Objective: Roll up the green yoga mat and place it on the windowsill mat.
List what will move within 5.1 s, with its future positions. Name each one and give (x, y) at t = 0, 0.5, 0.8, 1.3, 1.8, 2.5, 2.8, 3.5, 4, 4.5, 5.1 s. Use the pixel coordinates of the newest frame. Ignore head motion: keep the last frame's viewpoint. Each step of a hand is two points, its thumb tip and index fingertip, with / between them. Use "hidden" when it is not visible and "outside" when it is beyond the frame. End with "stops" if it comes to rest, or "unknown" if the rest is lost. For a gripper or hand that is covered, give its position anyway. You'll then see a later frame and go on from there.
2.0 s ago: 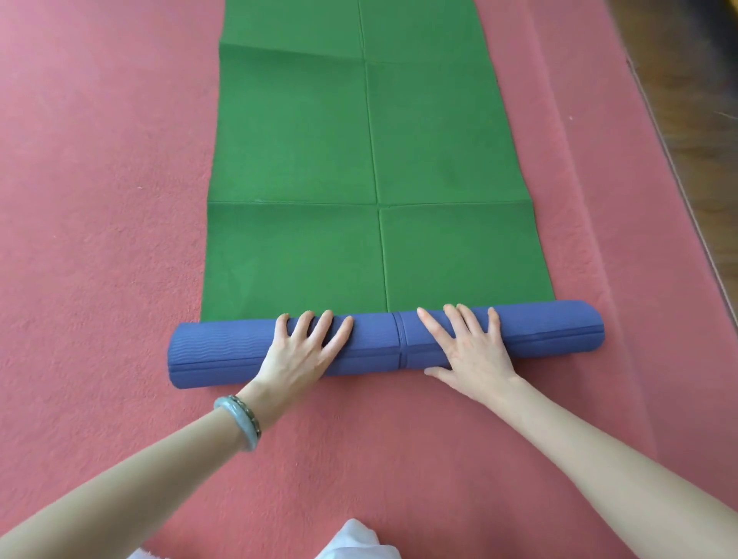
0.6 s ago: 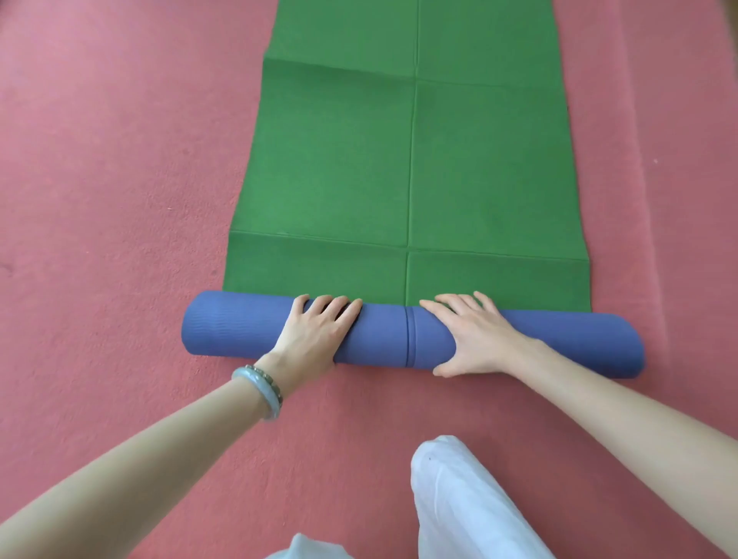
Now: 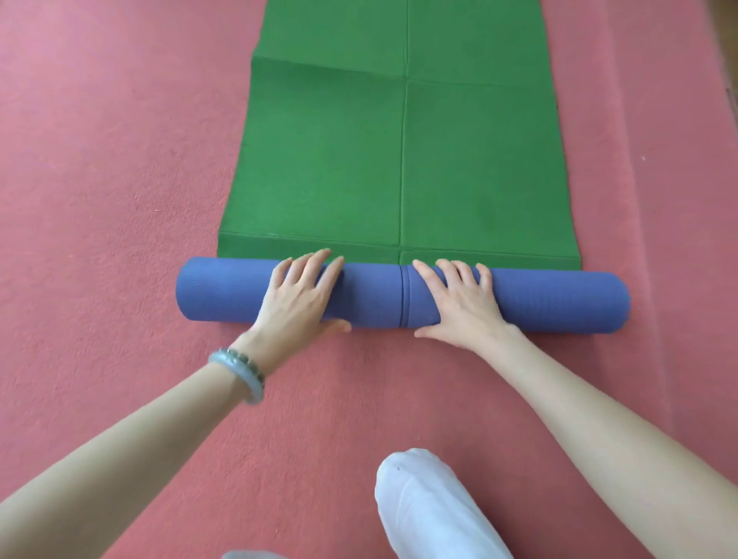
green and blue yoga mat: (402, 202) (403, 169) (406, 165) (413, 126) (407, 113) (406, 78) (403, 73) (399, 32) (402, 4) outside outside
left hand: (340, 334)/(332, 260) (326, 293)/(345, 228) (329, 289)/(345, 220) (319, 274)/(345, 231) (337, 300)/(340, 209) (343, 209)/(359, 164) (341, 234)/(343, 166) (330, 184)/(356, 114) (334, 154)/(360, 90) (343, 103)/(356, 66) (375, 18)/(364, 30)
right hand: (417, 334)/(420, 258) (432, 318)/(428, 236) (431, 295)/(424, 221) (434, 282)/(423, 212) (439, 266)/(419, 203) (441, 260)/(435, 173) (441, 215)/(426, 146) (425, 183)/(417, 116) (455, 183)/(444, 114) (417, 47)/(430, 56) (407, 87)/(426, 35)

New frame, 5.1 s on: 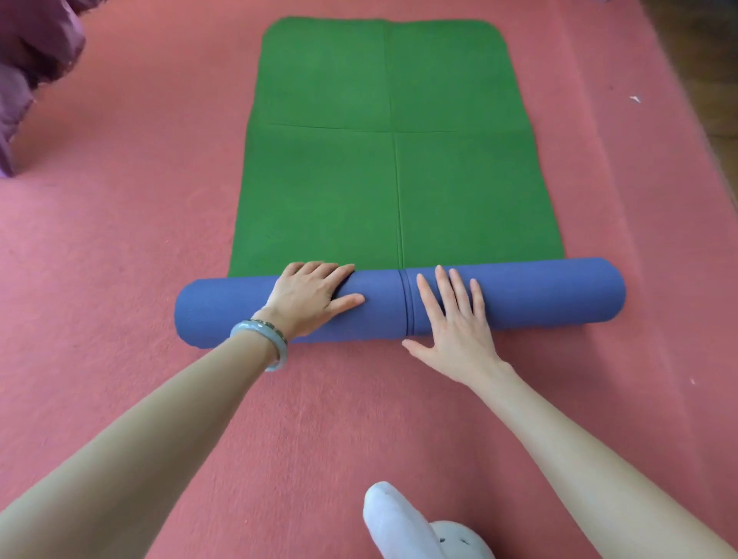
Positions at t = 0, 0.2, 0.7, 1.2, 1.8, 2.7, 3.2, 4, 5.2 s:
green and blue yoga mat: (399, 202) (398, 190) (397, 166) (404, 159) (400, 160) (425, 144) (427, 129) (426, 106) (435, 73)
left hand: (364, 295)/(350, 264) (372, 317)/(353, 266) (341, 287)/(355, 220) (344, 284)/(359, 214) (319, 308)/(343, 235) (343, 237)/(378, 188) (344, 227)/(374, 172) (361, 198)/(387, 133) (376, 139)/(403, 102)
right hand: (407, 340)/(426, 277) (411, 319)/(415, 241) (427, 299)/(416, 215) (449, 316)/(432, 246) (443, 301)/(431, 230) (432, 266)/(439, 203) (434, 232)/(437, 170) (430, 191)/(433, 135) (440, 132)/(440, 96)

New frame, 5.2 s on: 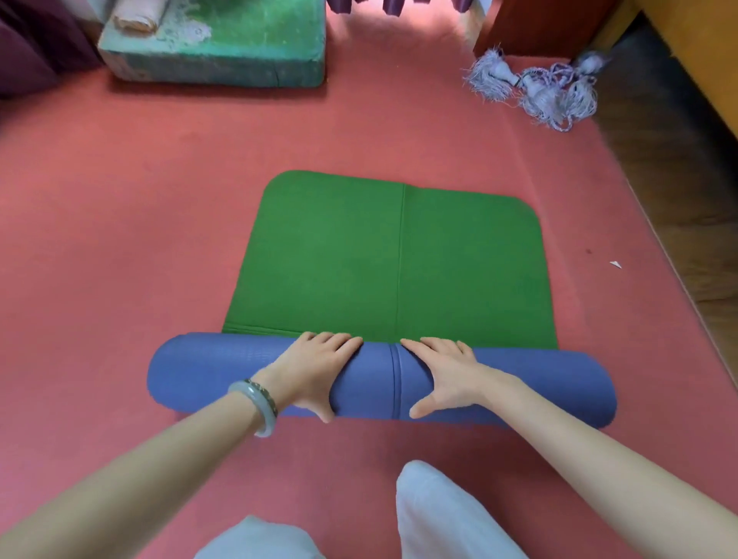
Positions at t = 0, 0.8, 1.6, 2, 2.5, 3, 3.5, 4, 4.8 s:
green and blue yoga mat: (394, 311) (397, 281) (400, 251) (403, 236) (406, 226) (404, 220) (397, 199) (391, 171) (380, 147)
left hand: (329, 421)/(358, 343) (342, 374)/(357, 290) (320, 343)/(351, 251) (332, 277)/(360, 210) (313, 250)/(348, 208) (352, 267)/(380, 194) (353, 219)/(379, 162) (368, 195)/(381, 150) (371, 157)/(367, 140)
right hand: (411, 412)/(404, 334) (424, 337)/(408, 276) (430, 302)/(414, 238) (446, 292)/(435, 216) (449, 271)/(430, 204) (450, 246)/(429, 193) (435, 231)/(426, 167) (439, 176)/(433, 138) (401, 139)/(392, 164)

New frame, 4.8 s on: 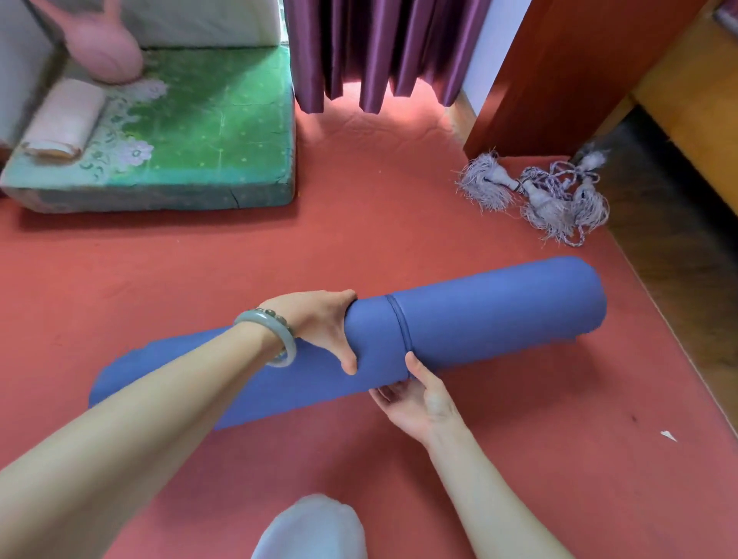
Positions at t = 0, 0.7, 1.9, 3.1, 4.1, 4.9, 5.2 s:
green and blue yoga mat: (369, 343) hidden outside (193, 30) (216, 81) (210, 79) (210, 79)

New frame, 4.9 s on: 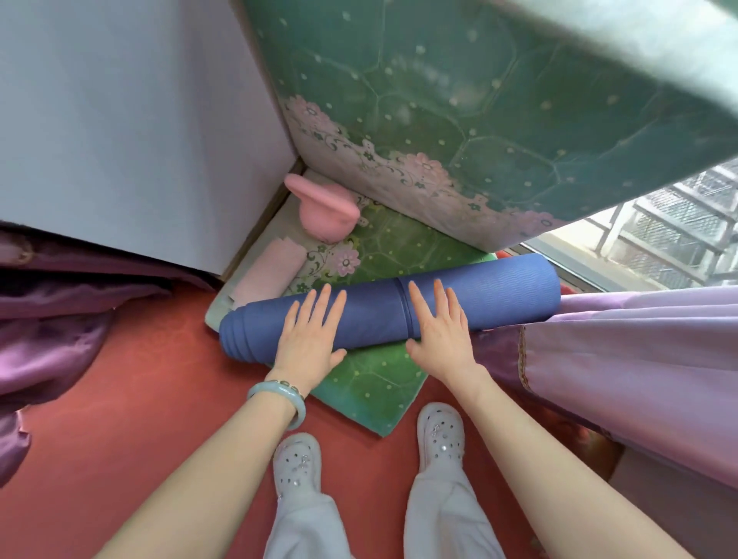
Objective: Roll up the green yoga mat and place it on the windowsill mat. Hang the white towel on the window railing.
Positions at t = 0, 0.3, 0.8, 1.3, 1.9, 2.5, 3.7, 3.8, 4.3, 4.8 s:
left hand: (338, 362)/(335, 297) (312, 362)/(272, 246) unknown
right hand: (413, 337)/(416, 279) (394, 356)/(422, 229) unknown

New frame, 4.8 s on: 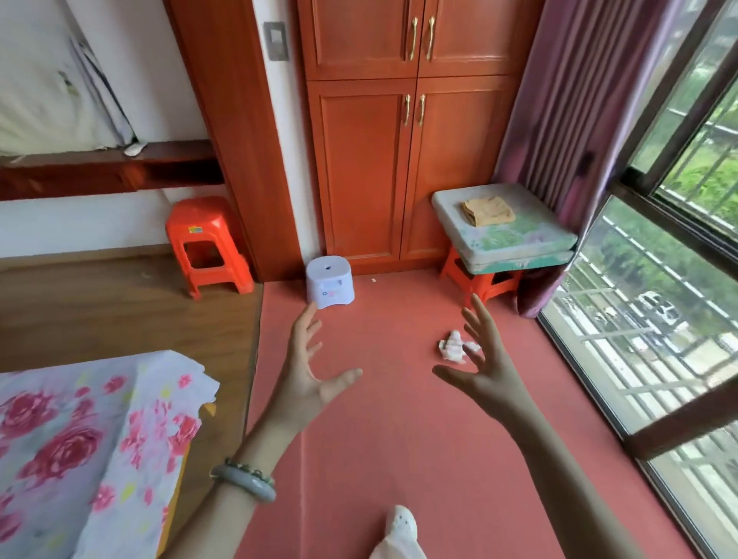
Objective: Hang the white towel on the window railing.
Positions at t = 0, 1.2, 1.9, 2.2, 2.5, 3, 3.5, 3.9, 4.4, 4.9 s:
white striped towel: (457, 347) (457, 347) (457, 347) (457, 347) (457, 347) (456, 350) (478, 310) (529, 241) (603, 196) (716, 186)
left hand: (363, 370)/(321, 300) (453, 202)/(452, 180) (482, 254)/(488, 247) (467, 296)/(472, 294) (446, 329)/(450, 327) (440, 354)/(443, 351) (473, 298)/(473, 299) (510, 224)/(512, 221) (593, 164)/(596, 161) (699, 152)/(705, 149)
right hand: (433, 373)/(468, 296) (491, 218)/(522, 191) (506, 263)/(525, 254) (493, 302)/(502, 298) (474, 339)/(477, 334) (463, 363)/(459, 361) (501, 310)/(498, 310) (557, 238)/(555, 239) (659, 193)/(653, 190) outside

